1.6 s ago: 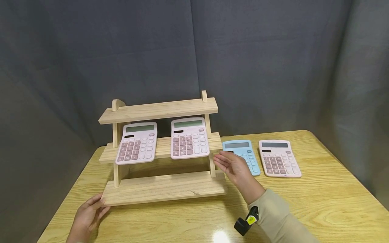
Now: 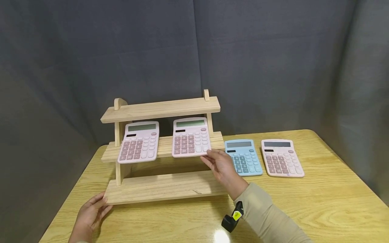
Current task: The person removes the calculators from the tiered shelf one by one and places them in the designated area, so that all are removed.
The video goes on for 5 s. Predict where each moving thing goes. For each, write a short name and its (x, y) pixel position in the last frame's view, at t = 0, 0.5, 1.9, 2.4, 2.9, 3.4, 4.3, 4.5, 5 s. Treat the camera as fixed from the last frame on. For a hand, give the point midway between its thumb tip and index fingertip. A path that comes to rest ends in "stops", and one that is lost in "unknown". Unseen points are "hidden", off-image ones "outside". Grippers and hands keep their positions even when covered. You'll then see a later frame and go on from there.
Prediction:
pink calculator: (191, 137) (192, 140) (217, 151) (229, 157) (239, 162) (248, 172) (258, 190) (259, 192) (258, 196)
right hand: (208, 149) (210, 149) (238, 162) (250, 169) (262, 177) (272, 188) (279, 201) (282, 203) (279, 208)

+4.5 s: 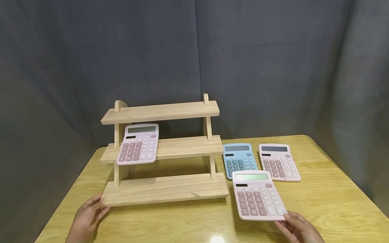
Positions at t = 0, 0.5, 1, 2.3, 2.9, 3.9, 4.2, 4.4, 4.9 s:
pink calculator: (257, 194) (256, 198) (253, 200) (255, 204) stops
right hand: (279, 206) (277, 210) (273, 210) (275, 218) (285, 220) (250, 197) (237, 189) (232, 184) (216, 176)

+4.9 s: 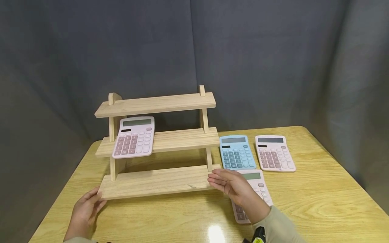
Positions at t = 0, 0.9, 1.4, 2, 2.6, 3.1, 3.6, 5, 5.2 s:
pink calculator: (134, 137) (134, 137) (134, 137) (134, 137) (135, 136) (135, 137) (135, 137) (153, 146) (159, 147)
right hand: (213, 169) (184, 157) (172, 152) (158, 152) (151, 151) (151, 150) (150, 150) (176, 159) (182, 160)

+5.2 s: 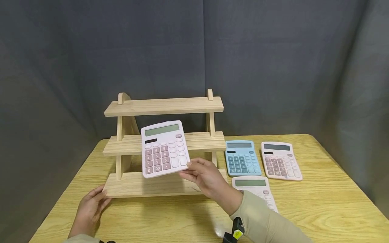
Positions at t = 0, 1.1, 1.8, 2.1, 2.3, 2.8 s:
pink calculator: (165, 148) (201, 156) (223, 156) (231, 161) (239, 163) (258, 170)
right hand: (188, 162) (224, 172) (245, 174) (254, 179) (260, 182) (278, 188)

